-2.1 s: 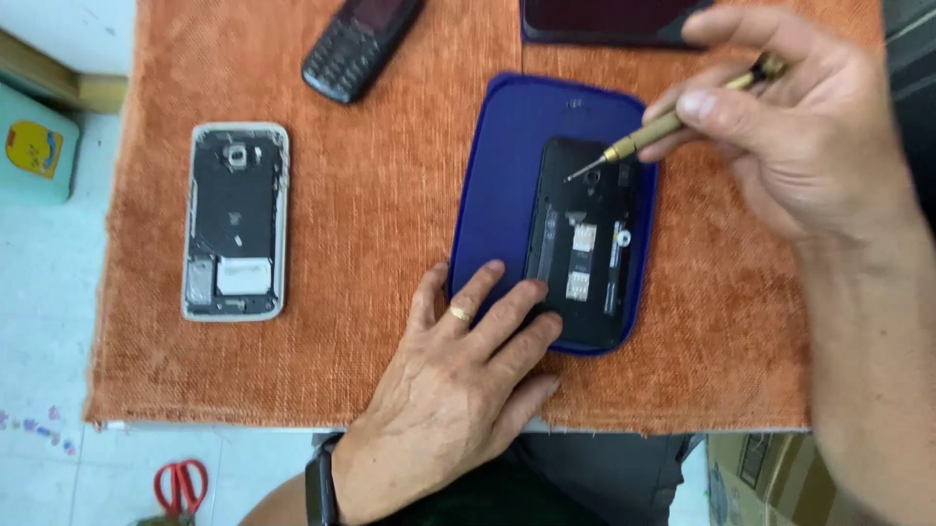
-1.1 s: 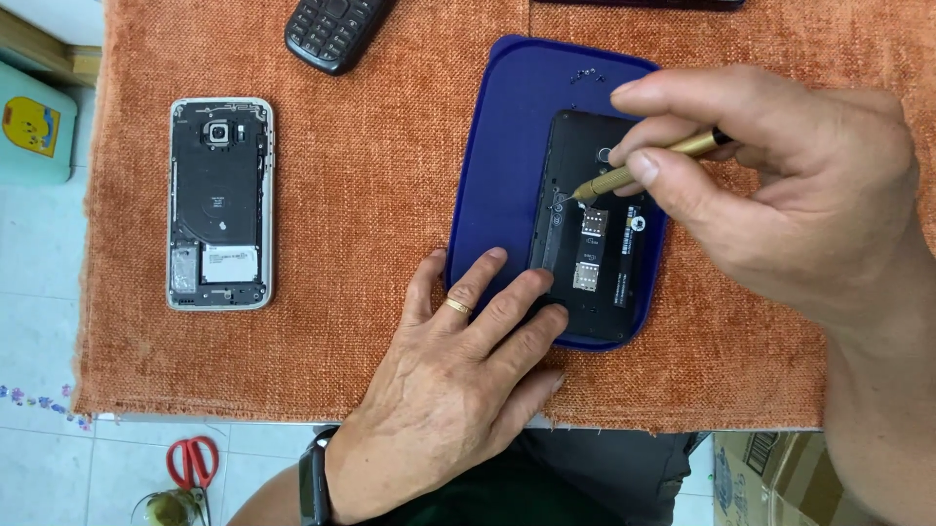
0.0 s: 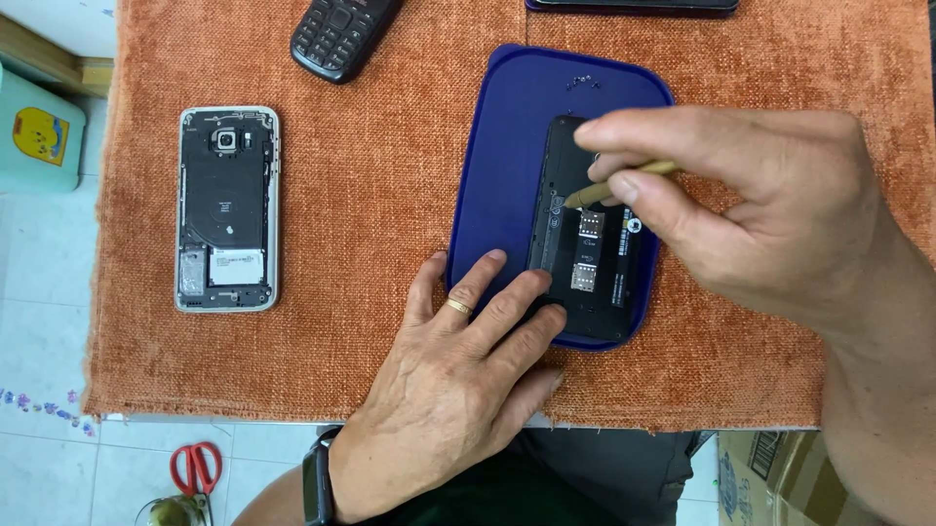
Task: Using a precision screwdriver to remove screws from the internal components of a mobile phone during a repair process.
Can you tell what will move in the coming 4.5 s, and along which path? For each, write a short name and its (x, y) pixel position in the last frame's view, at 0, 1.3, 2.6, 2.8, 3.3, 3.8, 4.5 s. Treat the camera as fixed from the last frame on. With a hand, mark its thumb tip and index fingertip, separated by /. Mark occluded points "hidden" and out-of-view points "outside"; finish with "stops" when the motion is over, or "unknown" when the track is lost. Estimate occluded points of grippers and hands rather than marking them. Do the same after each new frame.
right hand: (614, 173)/(592, 133) (521, 145)/(525, 144) (537, 187)/(488, 180) (536, 149)/(511, 146) (526, 167)/(521, 159) (531, 182)/(491, 183) (534, 176)/(511, 153)

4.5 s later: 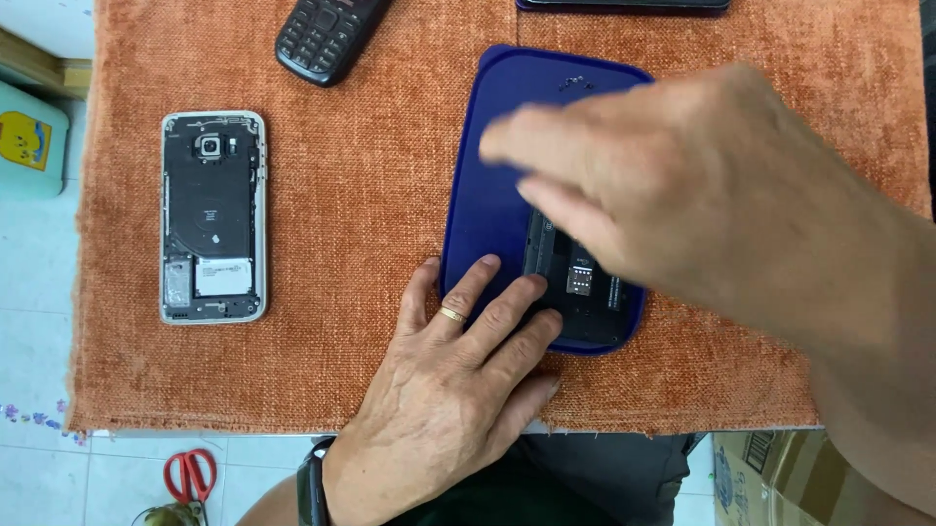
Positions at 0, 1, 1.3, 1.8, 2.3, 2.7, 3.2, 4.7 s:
gold precision screwdriver: hidden hidden (567, 149) hidden hidden hidden (636, 121) (682, 49)
right hand: (531, 180)/(507, 157) (513, 168)/(529, 195) (530, 158)/(549, 215) (549, 161)/(489, 177) (533, 201)/(484, 157) (551, 182)/(509, 162) (587, 136)/(539, 74) (681, 24)/outside

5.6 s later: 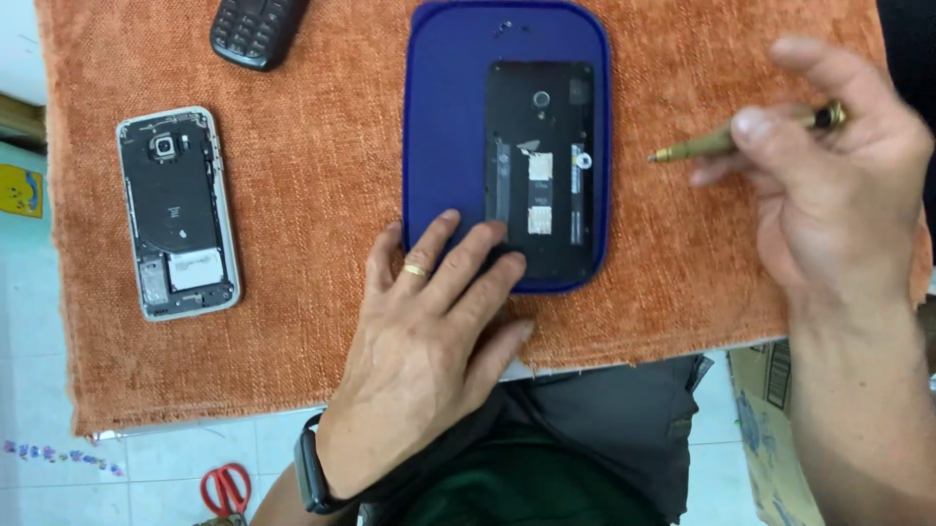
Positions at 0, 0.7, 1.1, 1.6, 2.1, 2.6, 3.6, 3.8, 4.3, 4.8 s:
gold precision screwdriver: (727, 139) (701, 215) (687, 243) (688, 243) (711, 211) (698, 216) (698, 218) (696, 221) (705, 218) (723, 140)
right hand: (734, 118)/(771, 46) (709, 202)/(750, 135) (691, 225)/(726, 161) (693, 230)/(731, 162) (716, 193)/(770, 139) (699, 203)/(752, 143) (701, 200)/(741, 155) (697, 204)/(744, 152) (710, 197)/(758, 147) (730, 113)/(769, 62)

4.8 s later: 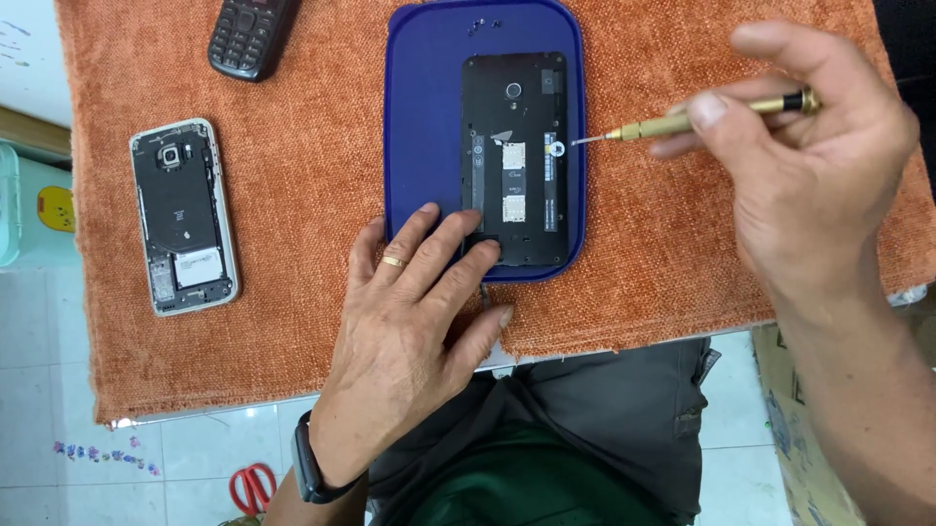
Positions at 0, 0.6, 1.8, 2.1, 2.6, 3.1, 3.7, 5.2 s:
gold precision screwdriver: (687, 121) (658, 93) (661, 91) (678, 91) (679, 232) (667, 229) (667, 228) (573, 77)
right hand: (693, 93)/(724, 40) (665, 63)/(686, 18) (670, 60)/(687, 15) (698, 59)/(725, 17) (691, 212)/(710, 161) (676, 214)/(696, 163) (674, 212)/(693, 163) (581, 64)/outside

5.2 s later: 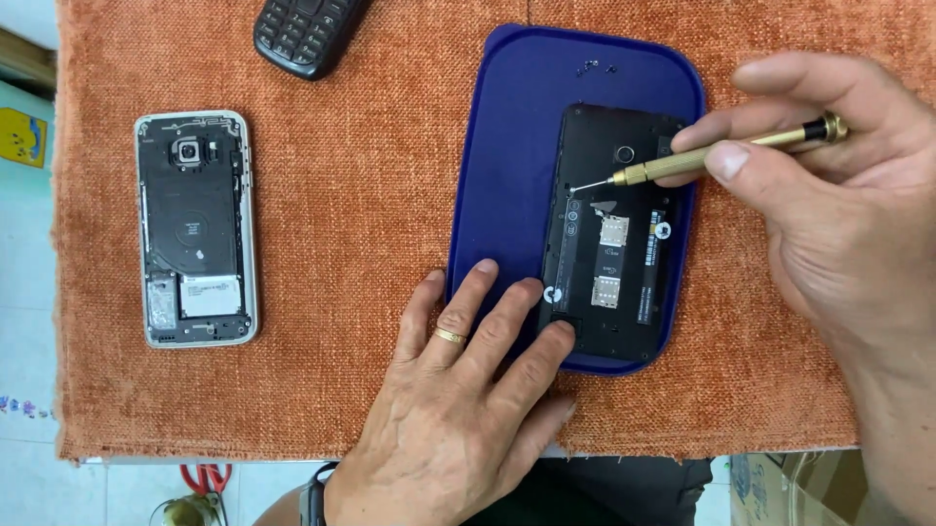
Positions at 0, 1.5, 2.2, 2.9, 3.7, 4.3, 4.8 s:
gold precision screwdriver: (699, 158) (699, 167) (694, 166) (693, 170) (878, 114) (798, 103) (794, 83)
right hand: (713, 147)/(742, 71) (715, 151)/(735, 83) (709, 142)/(731, 79) (713, 141)/(728, 85) (930, 91)/outside (812, 77)/(859, 12) (807, 54)/outside

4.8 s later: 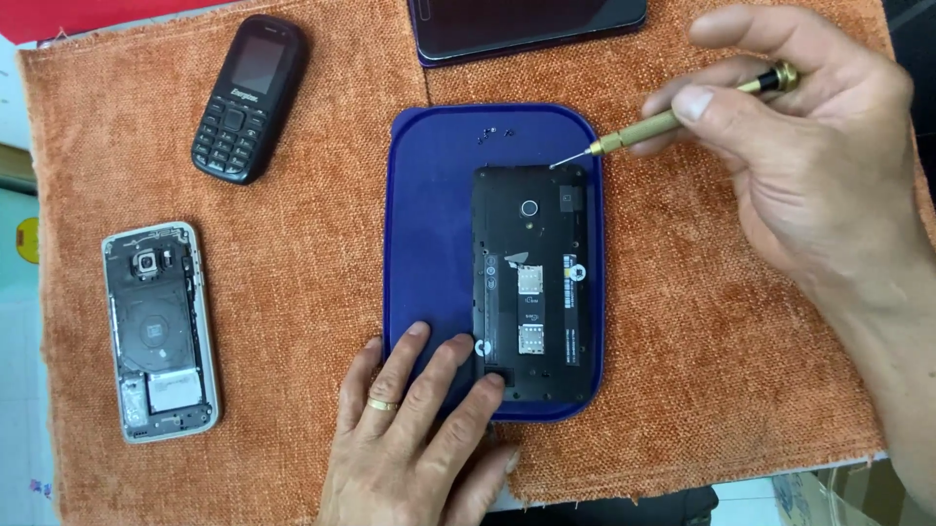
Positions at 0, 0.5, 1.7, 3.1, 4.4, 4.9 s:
gold precision screwdriver: (670, 120) (681, 132) (700, 174) (699, 165) (703, 177) (670, 191)
left hand: (521, 443)/(500, 382) (518, 446)/(499, 378) (509, 439)/(483, 377) (509, 436)/(483, 377) stops
right hand: (673, 93)/(687, 35) (699, 103)/(709, 41) (708, 137)/(710, 85) (704, 134)/(717, 76) (721, 133)/(697, 157) (677, 148)/(659, 162)

